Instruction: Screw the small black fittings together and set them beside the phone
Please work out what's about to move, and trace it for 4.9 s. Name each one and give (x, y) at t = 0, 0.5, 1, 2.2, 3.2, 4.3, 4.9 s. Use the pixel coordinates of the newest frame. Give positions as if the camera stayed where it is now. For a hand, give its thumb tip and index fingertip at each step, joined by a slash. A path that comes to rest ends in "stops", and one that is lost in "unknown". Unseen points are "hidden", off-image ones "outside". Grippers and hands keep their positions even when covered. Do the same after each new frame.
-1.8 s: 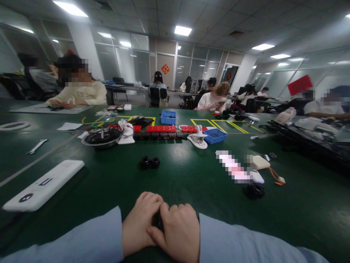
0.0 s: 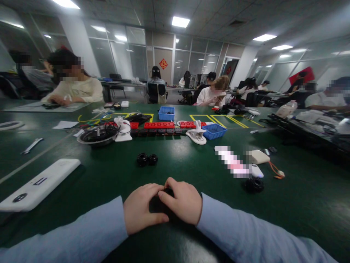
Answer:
black plastic threaded fitting: (166, 197) (161, 203) (160, 202) (151, 248) (159, 210) (156, 222) (158, 219)
left hand: (169, 215)/(165, 190) (166, 218)/(162, 207) (166, 218)/(165, 206) unknown
right hand: (160, 189)/(165, 190) (158, 197)/(166, 196) (155, 201)/(164, 195) outside/(147, 255) (152, 221)/(161, 206) (152, 250)/(152, 233) (154, 232)/(163, 213)

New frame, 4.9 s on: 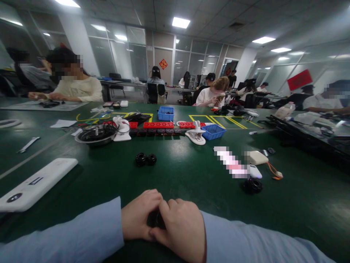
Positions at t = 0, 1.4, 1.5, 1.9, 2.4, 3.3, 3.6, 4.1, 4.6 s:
left hand: (162, 241)/(159, 217) (160, 243)/(161, 219) (162, 247)/(165, 218) (162, 246)/(163, 219) (165, 240)/(165, 218) (167, 239)/(161, 216) (164, 238)/(159, 216) (162, 241)/(158, 219) (160, 247)/(153, 217)
right hand: (152, 234)/(162, 213) (160, 237)/(157, 220) (165, 236)/(156, 225) (160, 236)/(153, 236) (151, 237)/(166, 208) (156, 231)/(163, 211) (156, 229)/(162, 212) (159, 237)/(161, 214) (159, 228)/(157, 220)

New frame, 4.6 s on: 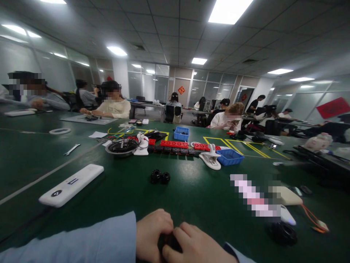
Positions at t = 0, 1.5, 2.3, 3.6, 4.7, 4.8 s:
left hand: outside/(162, 244) outside/(165, 244) outside/(168, 249) unknown
right hand: (170, 259)/(168, 249) (172, 257)/(176, 245) outside/(169, 245) outside/(176, 241) outside/(170, 246) outside/(170, 246)

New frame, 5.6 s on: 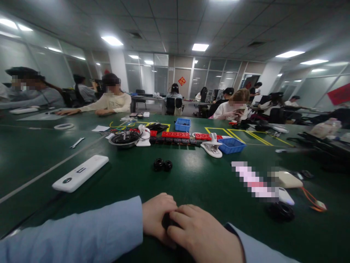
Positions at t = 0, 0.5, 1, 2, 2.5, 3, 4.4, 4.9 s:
right hand: (172, 242)/(171, 241) (172, 248)/(169, 245) (173, 235)/(176, 224) (169, 236)/(175, 220) (173, 239)/(175, 226) (183, 243)/(170, 236) (173, 237)/(167, 230) (179, 239)/(167, 219)

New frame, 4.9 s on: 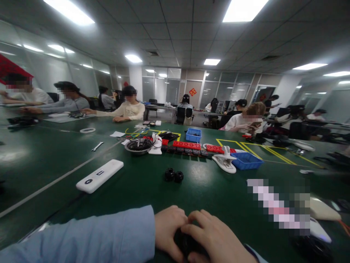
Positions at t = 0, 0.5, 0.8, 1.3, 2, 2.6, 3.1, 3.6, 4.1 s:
left hand: outside/(188, 242) outside/(185, 239) outside/(183, 237) outside/(186, 240) outside/(181, 240) unknown
right hand: (193, 261)/(180, 235) (181, 249)/(188, 233) (184, 250)/(187, 241) outside/(182, 241) (207, 262)/outside (201, 253)/(187, 257) (186, 248)/(191, 239) (183, 252)/(190, 241) (193, 257)/(184, 248)

